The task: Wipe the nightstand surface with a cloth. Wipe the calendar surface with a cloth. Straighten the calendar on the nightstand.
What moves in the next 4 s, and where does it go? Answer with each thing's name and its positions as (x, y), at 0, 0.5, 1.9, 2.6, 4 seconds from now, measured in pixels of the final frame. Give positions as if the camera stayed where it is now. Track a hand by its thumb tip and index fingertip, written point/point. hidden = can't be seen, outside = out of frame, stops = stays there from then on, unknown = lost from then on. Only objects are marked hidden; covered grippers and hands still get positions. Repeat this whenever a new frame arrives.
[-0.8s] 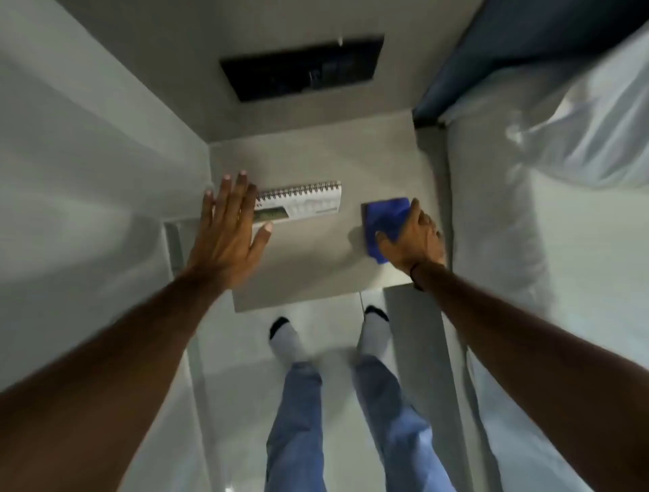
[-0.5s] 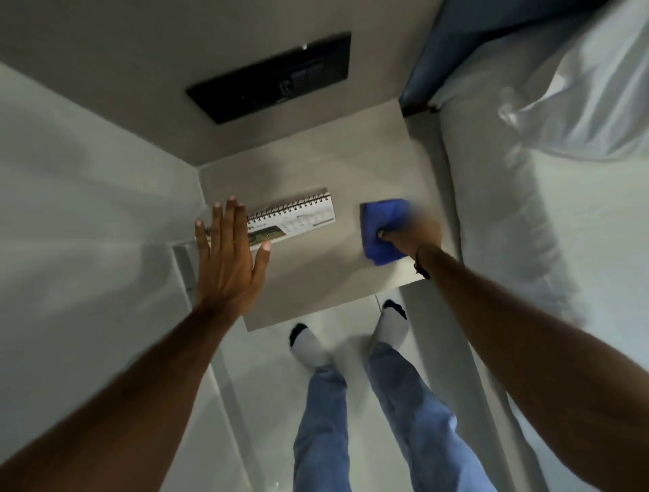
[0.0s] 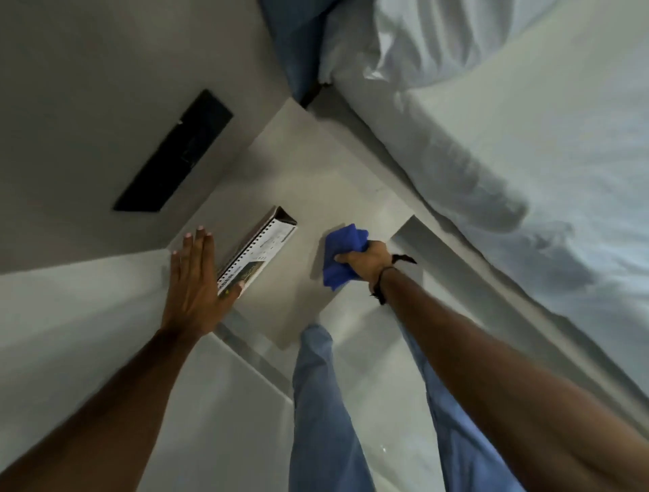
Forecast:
blue folded cloth: (343, 255) (278, 250) (278, 247) (325, 215) (332, 216)
white spiral-bound desk calendar: (256, 254) (256, 254) (256, 254) (256, 254) (282, 295)
left hand: (243, 283)/(206, 235) (236, 273)/(233, 234) (237, 275)/(236, 230) (240, 274)/(232, 233) (196, 332)/(245, 317)
right hand: (336, 256)/(356, 251) (267, 247)/(278, 251) (274, 240)/(282, 247) (319, 219)/(328, 215) (282, 243)/(308, 245)

